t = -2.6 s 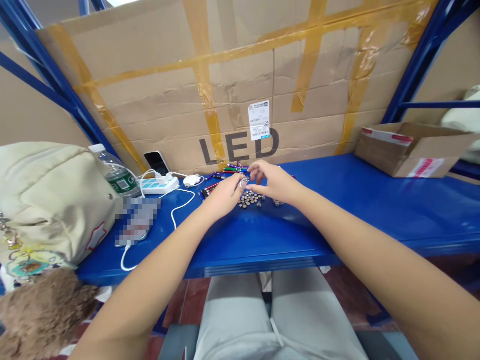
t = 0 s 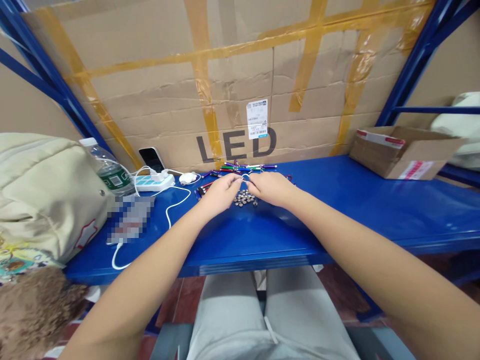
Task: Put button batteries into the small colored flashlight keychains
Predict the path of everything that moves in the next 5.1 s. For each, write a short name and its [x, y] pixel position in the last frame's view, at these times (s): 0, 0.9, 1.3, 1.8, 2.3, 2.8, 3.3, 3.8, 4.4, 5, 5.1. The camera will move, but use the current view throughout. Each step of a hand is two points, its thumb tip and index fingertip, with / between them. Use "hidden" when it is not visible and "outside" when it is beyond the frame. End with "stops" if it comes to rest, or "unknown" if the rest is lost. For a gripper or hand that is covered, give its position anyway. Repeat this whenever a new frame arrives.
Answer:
silver mini flashlight body: [238, 180] [239, 182] [238, 180] [233, 182] [236, 183] [235, 181] [242, 185] [246, 182] [241, 184] [236, 195] [235, 199]
silver carabiner with end cap: [246, 178] [243, 174] [242, 170] [241, 173] [240, 177] [262, 174] hidden hidden hidden hidden hidden
left hand: [241, 179]/[245, 182] [242, 183]/[242, 186] [241, 179]/[238, 180] [238, 179]/[236, 188] [236, 183]/[230, 184] [242, 182]/[242, 183] [244, 187]/[246, 184] [243, 183]/[242, 186] [246, 183]/[246, 196] [239, 199]/[236, 202] [239, 201]/[234, 204]
right hand: [246, 183]/[251, 184] [247, 176]/[252, 188] [244, 172]/[246, 183] [243, 176]/[245, 185] [242, 177]/[251, 186] [260, 177]/[271, 183] [259, 169]/[271, 188] [247, 180]/[255, 186] [243, 178]/[249, 185] [265, 190]/[282, 195] [271, 196]/[287, 199]

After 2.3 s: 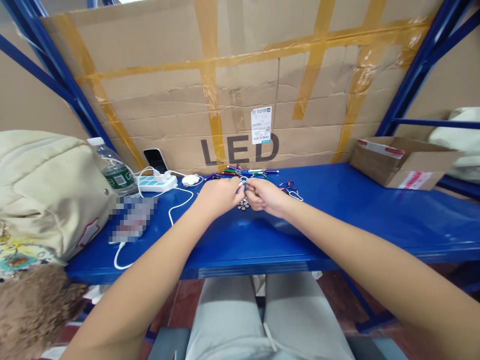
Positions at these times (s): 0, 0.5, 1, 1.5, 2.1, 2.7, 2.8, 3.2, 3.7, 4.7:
silver mini flashlight body: [240, 186] [239, 184] [245, 188] [249, 185] [245, 187] [240, 198] [239, 201] [235, 200] [224, 188] hidden
silver carabiner with end cap: [245, 180] [266, 178] hidden hidden hidden hidden hidden hidden hidden hidden
left hand: [240, 186]/[234, 187] [247, 185]/[246, 186] [248, 190]/[249, 188] [247, 187]/[246, 189] [250, 186]/[249, 199] [243, 201]/[239, 205] [242, 204]/[237, 207] [238, 200]/[234, 203] [228, 190]/[229, 189] unknown
right hand: [246, 180]/[255, 190] [263, 181]/[274, 187] [263, 174]/[274, 192] [251, 183]/[259, 189] [247, 182]/[253, 188] [269, 194]/[285, 200] [274, 200]/[290, 204] [272, 205]/[287, 210] [270, 199]/[288, 206] [269, 195]/[285, 200]

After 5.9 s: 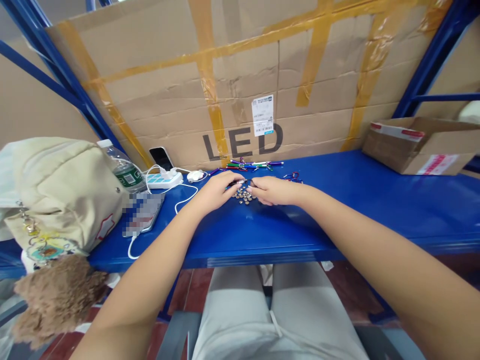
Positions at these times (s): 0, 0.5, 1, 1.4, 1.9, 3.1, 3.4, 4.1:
black mini flashlight body: [235, 185] [240, 185] [235, 184] [234, 184] [237, 187] [248, 186] [243, 181] [229, 191]
left hand: [241, 184]/[246, 182] [244, 186]/[249, 184] [242, 185]/[245, 183] [242, 185]/[245, 183] [244, 189]/[247, 186] [252, 189]/[252, 187] [242, 175]/[243, 190] [236, 192]/[238, 193]
right hand: [247, 189]/[259, 196] [253, 186]/[255, 188] [249, 185]/[253, 188] [249, 186]/[253, 189] [250, 180]/[254, 189] [251, 182]/[261, 188] [248, 174]/[255, 185] [266, 187]/[279, 194]

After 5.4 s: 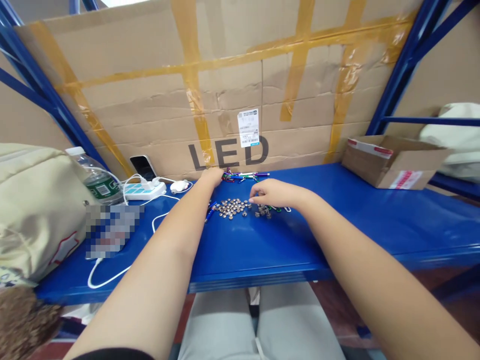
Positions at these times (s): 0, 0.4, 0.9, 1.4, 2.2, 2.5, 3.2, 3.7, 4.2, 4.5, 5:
red mini flashlight body: hidden hidden [230, 180] [222, 189] [223, 191] [228, 190] [235, 196] [234, 195] [230, 194] stops
left hand: [221, 179]/[222, 177] [221, 180]/[221, 178] [234, 181]/[237, 179] [230, 189]/[235, 184] [233, 189]/[236, 195] [236, 192]/[237, 195] [237, 200]/[234, 199] [236, 199]/[232, 197] [235, 192]/[234, 205] [231, 190]/[230, 203] [233, 190]/[235, 201]
right hand: [251, 201]/[252, 203] [251, 202]/[250, 203] [242, 186]/[240, 178] [234, 188]/[235, 198] [236, 190]/[239, 196] [240, 187]/[243, 188] [266, 185]/[271, 189] [241, 185]/[251, 201] [234, 189]/[241, 201] [232, 189]/[237, 198] [233, 188]/[238, 199]

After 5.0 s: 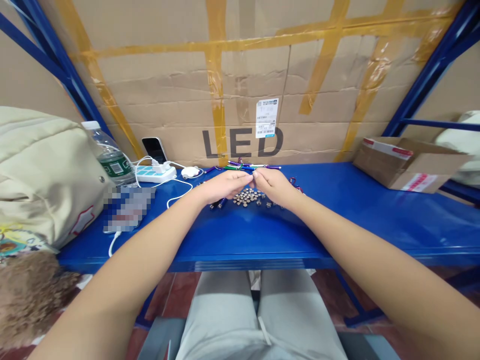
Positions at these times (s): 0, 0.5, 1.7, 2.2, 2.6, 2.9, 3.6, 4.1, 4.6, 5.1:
red mini flashlight body: [249, 177] [237, 187] hidden hidden hidden hidden hidden hidden hidden hidden
green mini flashlight body: hidden hidden hidden hidden [249, 164] [253, 170] [253, 173] [254, 176] [259, 190] [254, 184]
green carabiner with end cap: hidden hidden hidden hidden [259, 165] [257, 180] [259, 171] [259, 177] [282, 163] hidden
left hand: [254, 175]/[254, 187] [246, 189]/[249, 191] [225, 182]/[226, 181] [235, 171]/[234, 169] [250, 164]/[249, 167] [258, 172]/[257, 176] [255, 172]/[254, 183] [255, 174]/[252, 187] [261, 193]/[260, 193] [255, 187]/[257, 184]
right hand: [254, 173]/[257, 185] [265, 175]/[274, 183] [275, 192]/[285, 196] [270, 189]/[274, 193] [267, 178]/[265, 161] [259, 178]/[255, 180] [255, 179]/[261, 188] [256, 181]/[264, 189] [279, 168]/[286, 175] [261, 171]/[268, 189]

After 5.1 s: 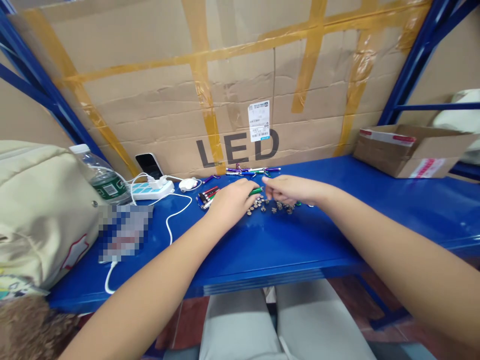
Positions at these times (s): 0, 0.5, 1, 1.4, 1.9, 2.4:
green mini flashlight body: [256, 191] [261, 189] [256, 187] [246, 197] [239, 200] [222, 190]
left hand: [257, 195]/[258, 191] [256, 190]/[253, 192] [259, 191]/[251, 198] [252, 198]/[254, 196] [239, 202]/[245, 199] [225, 192]/[219, 190]
right hand: [261, 177]/[272, 195] [258, 188]/[270, 191] [258, 183]/[269, 188] [261, 187]/[265, 191] [269, 191]/[269, 194] [269, 190]/[269, 190]

